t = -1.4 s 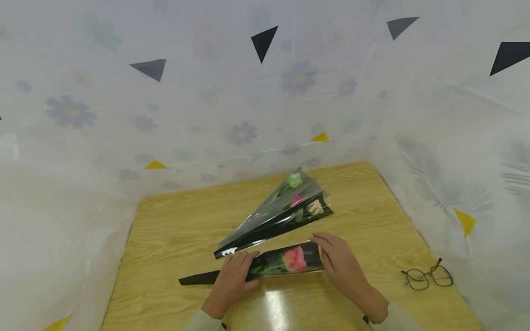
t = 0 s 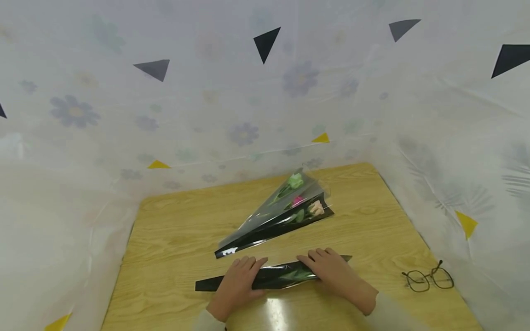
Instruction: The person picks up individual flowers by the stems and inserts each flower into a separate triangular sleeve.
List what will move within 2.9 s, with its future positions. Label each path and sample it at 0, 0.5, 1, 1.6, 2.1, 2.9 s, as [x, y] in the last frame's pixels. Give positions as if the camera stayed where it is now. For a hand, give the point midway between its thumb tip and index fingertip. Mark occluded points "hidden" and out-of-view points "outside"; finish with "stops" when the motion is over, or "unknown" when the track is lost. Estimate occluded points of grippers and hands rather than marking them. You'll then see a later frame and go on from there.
pink rose with green stem: [300, 273] [304, 267] [304, 267] [298, 268] [315, 258] [313, 233]
black triangular flower sleeve: [277, 276] [271, 270] [274, 270] [275, 269] [285, 259] [280, 240]
left hand: [270, 276] [251, 271] [271, 270] [282, 268] [257, 260] [253, 248]
right hand: [307, 270] [318, 261] [309, 264] [302, 266] [321, 255] [323, 230]

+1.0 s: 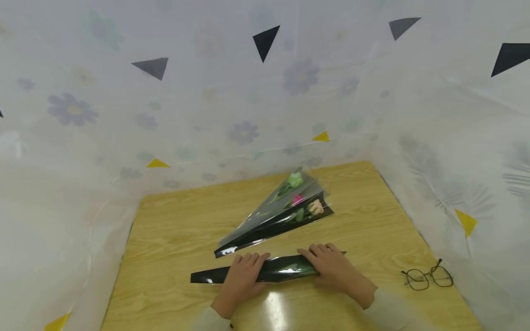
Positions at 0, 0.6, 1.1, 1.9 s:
pink rose with green stem: [303, 266] [298, 267] [315, 257] [312, 231]
black triangular flower sleeve: [273, 269] [275, 268] [285, 258] [279, 239]
left hand: [270, 268] [281, 267] [257, 259] [252, 247]
right hand: [308, 263] [301, 265] [320, 254] [323, 229]

